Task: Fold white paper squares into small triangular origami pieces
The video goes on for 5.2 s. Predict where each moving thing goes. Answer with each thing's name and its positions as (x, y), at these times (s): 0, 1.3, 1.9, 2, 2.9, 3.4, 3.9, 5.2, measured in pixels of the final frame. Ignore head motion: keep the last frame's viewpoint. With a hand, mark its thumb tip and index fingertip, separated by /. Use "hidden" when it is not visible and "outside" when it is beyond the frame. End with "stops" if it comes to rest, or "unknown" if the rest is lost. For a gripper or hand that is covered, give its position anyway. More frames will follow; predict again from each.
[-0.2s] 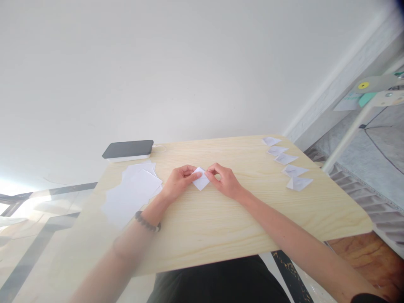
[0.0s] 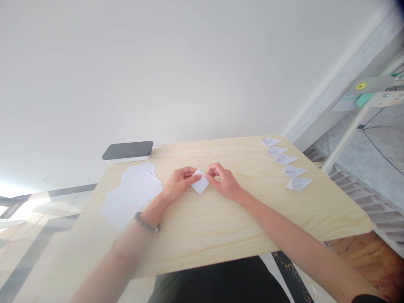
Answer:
small folded white origami paper: (200, 182) (201, 178) (202, 180) (202, 179) (200, 178) (199, 178) (194, 169) (197, 168)
left hand: (201, 176)/(202, 175) (200, 173)/(206, 176) (203, 178)/(206, 178) (203, 178)/(206, 178) (202, 176)/(207, 186) (201, 175)/(206, 185) (197, 165)/(199, 168) (198, 162)/(201, 167)
right hand: (208, 177)/(209, 174) (208, 174)/(216, 184) (208, 175)/(216, 184) (208, 175)/(216, 184) (208, 174)/(217, 184) (208, 175)/(216, 185) (202, 168)/(210, 176) (204, 165)/(205, 170)

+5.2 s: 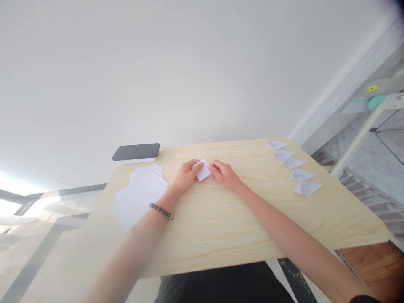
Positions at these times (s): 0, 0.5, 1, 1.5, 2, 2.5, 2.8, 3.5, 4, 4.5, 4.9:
small folded white origami paper: (203, 171) (204, 178) (202, 181) (203, 180) (204, 175) (205, 173) (204, 172) (206, 179) (203, 175) (200, 169) (202, 168)
left hand: (204, 164)/(207, 169) (205, 175)/(208, 175) (203, 173)/(205, 179) (202, 170)/(203, 178) (202, 171)/(206, 171) (201, 169)/(205, 168) (203, 171)/(205, 169) (202, 172)/(206, 179) (205, 174)/(204, 172) (204, 172)/(203, 167) (205, 174)/(206, 170)
right hand: (210, 167)/(211, 173) (210, 172)/(212, 179) (208, 174)/(210, 181) (209, 172)/(210, 179) (210, 170)/(211, 177) (212, 168)/(213, 175) (212, 168)/(210, 171) (211, 171)/(211, 174) (211, 169)/(212, 172) (208, 176)/(209, 179) (208, 176)/(207, 176)

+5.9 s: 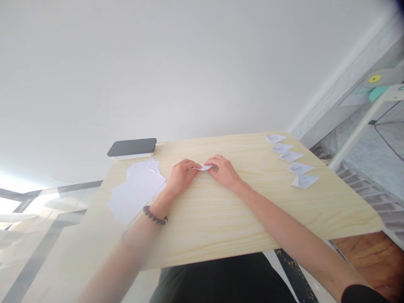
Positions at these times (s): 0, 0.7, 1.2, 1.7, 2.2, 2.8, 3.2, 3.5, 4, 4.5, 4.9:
small folded white origami paper: (203, 167) (201, 168) (203, 167) (203, 168) (203, 167) (202, 168) (202, 168) (201, 168) (201, 163) (202, 159) (201, 160)
left hand: (196, 169)/(202, 168) (197, 169)/(199, 166) (198, 169)/(199, 170) (198, 170)/(199, 172) (198, 169)/(199, 170) (198, 169)/(199, 169) (198, 169)/(197, 170) (197, 168)/(194, 172) (195, 166)/(195, 168) (196, 161)/(198, 163) (195, 162)/(197, 164)

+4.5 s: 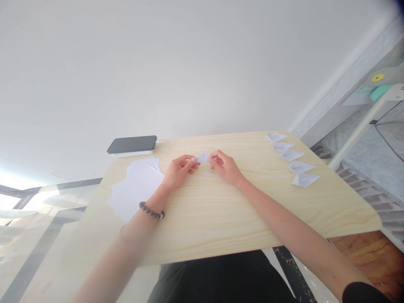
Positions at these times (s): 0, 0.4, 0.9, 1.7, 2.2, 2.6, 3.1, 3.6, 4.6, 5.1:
left hand: (196, 159)/(198, 161) (196, 160)/(198, 162) (198, 163)/(196, 164) (200, 159)/(196, 161) (200, 163)/(198, 161) (202, 167)/(201, 164) stops
right hand: (210, 160)/(210, 161) (211, 160)/(210, 161) (210, 160)/(210, 162) (210, 159)/(211, 161) (209, 161)/(211, 162) (207, 164)/(209, 165) (206, 165)/(209, 160) (205, 166)/(207, 172) stops

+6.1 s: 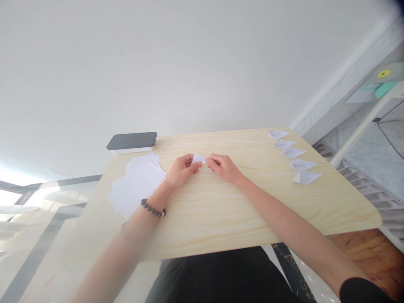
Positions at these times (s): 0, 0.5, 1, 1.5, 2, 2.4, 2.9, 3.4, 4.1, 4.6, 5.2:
small folded white origami paper: (198, 160) (202, 157) (207, 159) (207, 159) (207, 161) (206, 166) (202, 165) (201, 164) (201, 163) (201, 165) (203, 158)
right hand: (208, 161)/(211, 169) (212, 156)/(215, 167) (206, 164)/(212, 169) (207, 164)/(213, 170) (207, 164)/(213, 171) (205, 170)/(212, 175) (207, 165)/(208, 175) (207, 163)/(209, 174) (208, 161)/(210, 172) (208, 161)/(210, 172) (212, 156)/(213, 168)

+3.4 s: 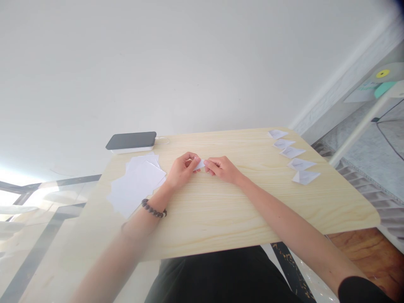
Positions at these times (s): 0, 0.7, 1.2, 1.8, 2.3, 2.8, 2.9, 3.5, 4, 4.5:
right hand: (206, 163)/(208, 174) (207, 161)/(209, 172) (207, 160)/(209, 172) (211, 156)/(213, 167) (207, 161)/(210, 167) (207, 161)/(207, 165) (207, 161)/(206, 165) (207, 163)/(205, 166) (207, 163)/(206, 168) (206, 161)/(205, 164)

